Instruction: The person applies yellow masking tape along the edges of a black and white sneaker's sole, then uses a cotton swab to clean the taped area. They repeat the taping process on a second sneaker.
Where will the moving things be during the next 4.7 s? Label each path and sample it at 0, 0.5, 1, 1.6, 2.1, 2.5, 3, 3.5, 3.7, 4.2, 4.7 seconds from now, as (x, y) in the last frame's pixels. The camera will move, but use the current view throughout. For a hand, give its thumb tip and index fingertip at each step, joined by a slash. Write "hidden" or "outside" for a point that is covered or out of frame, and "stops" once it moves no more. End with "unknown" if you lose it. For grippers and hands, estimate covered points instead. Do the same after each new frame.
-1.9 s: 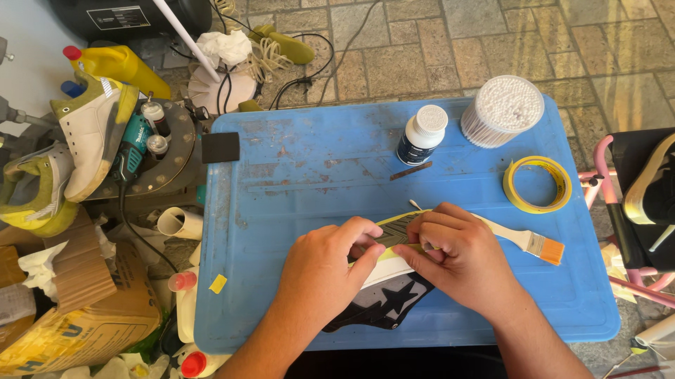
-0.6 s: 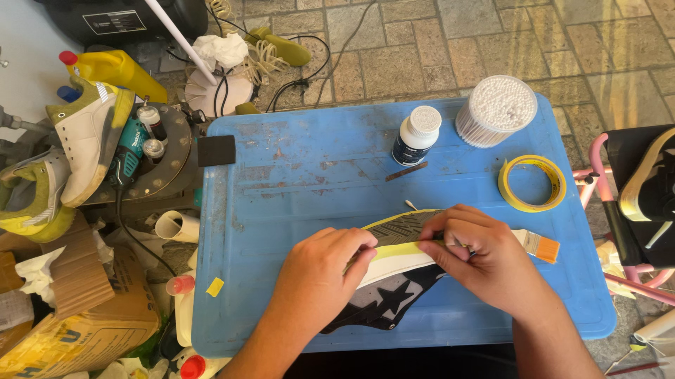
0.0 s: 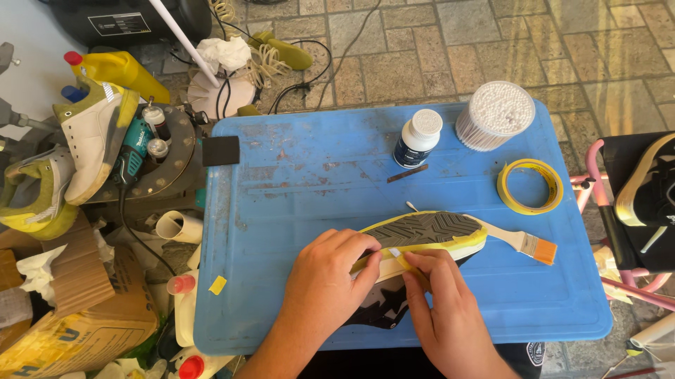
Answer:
black and white star sneaker with yellow-taped sole: (390, 263) (390, 263) (391, 263) (393, 263) (393, 262) (394, 268) (392, 269) (386, 271) (386, 272) (380, 273) (379, 276)
small yellow utility knife: (407, 266) (399, 272) (398, 271) (400, 275) (398, 274) (408, 264) (420, 251) (411, 247) (410, 245) (408, 247) hidden
right hand: (409, 282)/(412, 261) (394, 277)/(403, 274) (393, 274)/(401, 272) (393, 277)/(403, 277) (394, 276)/(403, 275) (430, 260)/(433, 235) (411, 263)/(416, 240) (399, 257)/(405, 245) (397, 255)/(406, 245) (398, 260)/(395, 246) (401, 266)/(382, 251)

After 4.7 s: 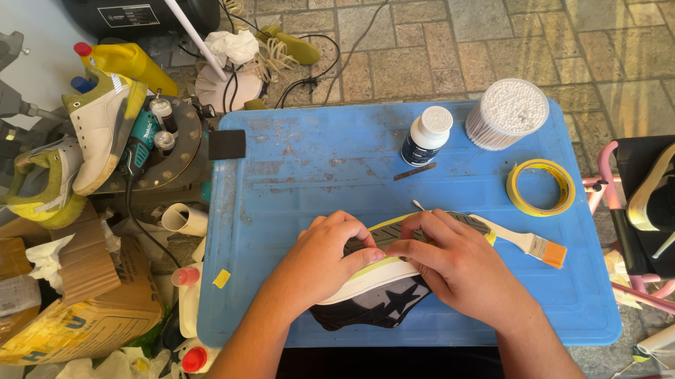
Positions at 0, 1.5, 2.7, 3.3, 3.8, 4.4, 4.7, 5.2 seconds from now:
black and white star sneaker with yellow-taped sole: (385, 274) (376, 279) (420, 266) (423, 267) (420, 268) (420, 267) (420, 269) (413, 271)
small yellow utility knife: hidden hidden (483, 272) (477, 274) (475, 270) (501, 265) (499, 266) (494, 258)
left hand: (382, 258)/(368, 250) (352, 273)/(344, 268) (413, 275)/(420, 260) (411, 276)/(420, 250) (408, 271)/(416, 250) (388, 277)/(413, 243) (392, 278)/(410, 259) (397, 260)/(400, 253)
right hand: (408, 265)/(389, 249) (406, 266)/(383, 253) (454, 266)/(444, 254) (448, 270)/(437, 252) (446, 269)/(434, 253) (457, 271)/(457, 250) (465, 264)/(465, 254) (462, 257)/(461, 248)

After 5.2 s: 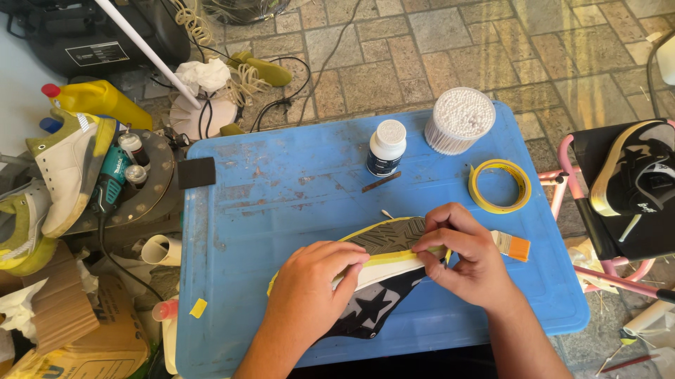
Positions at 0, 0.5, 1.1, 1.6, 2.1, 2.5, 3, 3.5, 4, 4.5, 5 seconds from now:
black and white star sneaker with yellow-taped sole: (374, 276) (348, 282) (352, 278) (358, 275) (343, 274) (336, 262) (289, 290) (309, 250) (296, 241) stops
small yellow utility knife: (448, 256) (434, 252) (457, 239) (473, 242) (472, 226) (471, 216) (441, 190) stops
wooden paintbrush with orange bristles: (504, 243) (504, 243) (504, 243) (504, 243) (504, 243) (504, 243) (462, 236) (448, 258) (384, 257) (361, 252) (356, 250)
left hand: (358, 266)/(360, 260) (289, 278)/(299, 266) (297, 283)/(292, 271) (299, 294)/(263, 259) (292, 271)/(252, 244) (309, 263)/(251, 236) (277, 258)/(303, 212) (317, 289)/(320, 250) (305, 276)/(321, 220) (308, 270)/(322, 216) (312, 272)/(324, 213)
right hand: (421, 258)/(418, 249) (401, 256)/(402, 246) (419, 256)/(423, 234) (430, 253)/(435, 218) (424, 313)/(433, 293) (463, 235)/(481, 189) (453, 254)/(455, 228) (451, 264)/(453, 246) (386, 261)/(382, 238) (372, 267)/(367, 241) (370, 266)/(364, 245)

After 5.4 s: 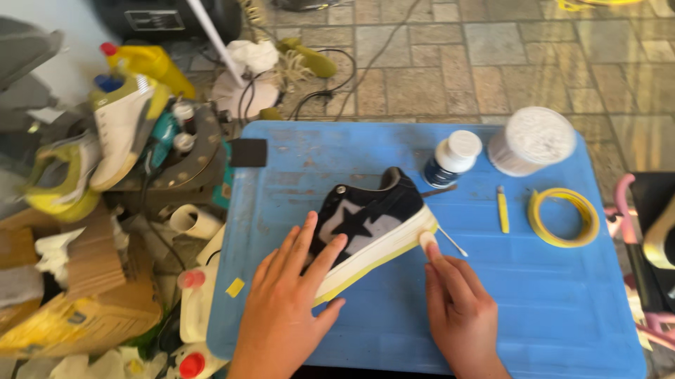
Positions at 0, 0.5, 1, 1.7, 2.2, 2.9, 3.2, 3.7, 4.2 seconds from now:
black and white star sneaker with yellow-taped sole: (350, 242) (338, 224) (343, 227) (348, 227) (349, 228) (336, 220) (337, 222) (333, 219) (328, 218)
wooden paintbrush with orange bristles: (433, 255) (349, 308) (333, 309) (344, 309) (351, 307) (355, 296) (349, 286) (337, 292) (315, 299)
left hand: (339, 302)/(342, 237) (334, 281)/(316, 238) (341, 285)/(330, 249) (343, 288)/(336, 253) (343, 290)/(334, 254) (334, 280)/(312, 238) (337, 279)/(312, 237) (327, 290)/(303, 233) (323, 294)/(302, 233)
right hand: (429, 267)/(432, 245) (382, 292)/(382, 269) (383, 300)/(377, 276) (384, 310)/(378, 290) (382, 302)/(377, 277) (367, 290)/(368, 266) (361, 280)/(364, 254) (345, 287)/(348, 263) (342, 286)/(346, 266)

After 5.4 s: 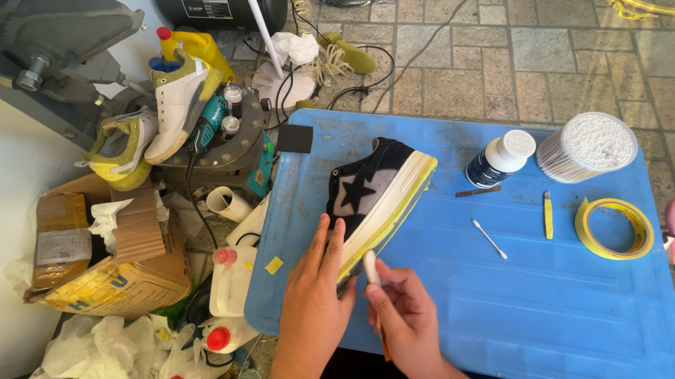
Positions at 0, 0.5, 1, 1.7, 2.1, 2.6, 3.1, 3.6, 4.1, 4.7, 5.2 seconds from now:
black and white star sneaker with yellow-taped sole: (367, 206) (372, 206) (373, 208) (372, 207) (375, 208) (370, 209) (370, 207) (356, 218) (371, 238) stops
wooden paintbrush with orange bristles: (376, 295) (379, 294) (397, 292) (385, 303) (389, 298) (413, 268) (406, 280) (497, 273) (506, 299) stops
left hand: (353, 281)/(335, 220) (358, 281)/(342, 220) (358, 282)/(344, 221) (355, 281)/(346, 223) (356, 281)/(348, 222) (354, 282)/(346, 222) (356, 283)/(343, 223) (313, 281)/(327, 222) (344, 300)/(348, 255) (341, 300)/(345, 253) (345, 303)/(322, 239)
right hand: (372, 295)/(373, 271) (377, 298)/(377, 275) (396, 273)/(391, 256) (385, 293)/(381, 274) (387, 297)/(383, 277) (412, 246)/(408, 238) (402, 267)/(395, 255) (488, 272)/(487, 256) (447, 291)/(447, 245) (442, 280)/(447, 231) (415, 291)/(419, 243)

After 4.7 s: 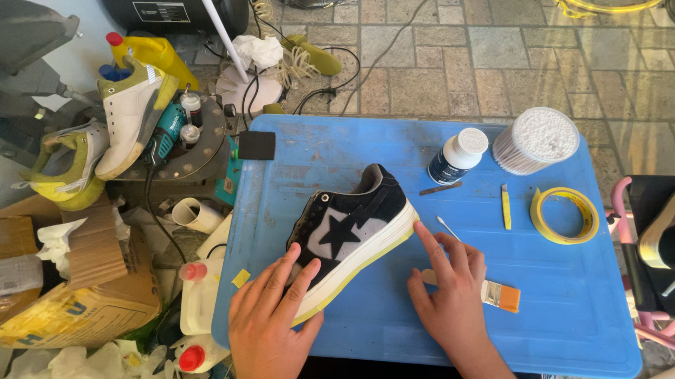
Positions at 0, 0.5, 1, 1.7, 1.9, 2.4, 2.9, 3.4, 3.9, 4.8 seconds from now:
black and white star sneaker with yellow-taped sole: (341, 240) (344, 240) (348, 250) (350, 244) (354, 244) (359, 262) (356, 276) (317, 276) (349, 266) (350, 265)
left hand: (316, 306)/(315, 259) (320, 308)/(289, 246) (310, 321)/(287, 261) (314, 318)/(303, 265) (312, 317)/(301, 266) (303, 305)/(324, 272) (367, 337)/(310, 275) (296, 242)/(283, 235) (322, 223)/(351, 204) (322, 217)/(343, 195)
right hand: (416, 275)/(417, 227) (390, 289)/(391, 241) (351, 337)/(330, 304) (362, 327)/(344, 295) (368, 330)/(349, 300) (414, 290)/(455, 211) (399, 321)/(429, 299) (475, 298)/(470, 226) (473, 252)/(434, 236) (472, 249)/(437, 237)

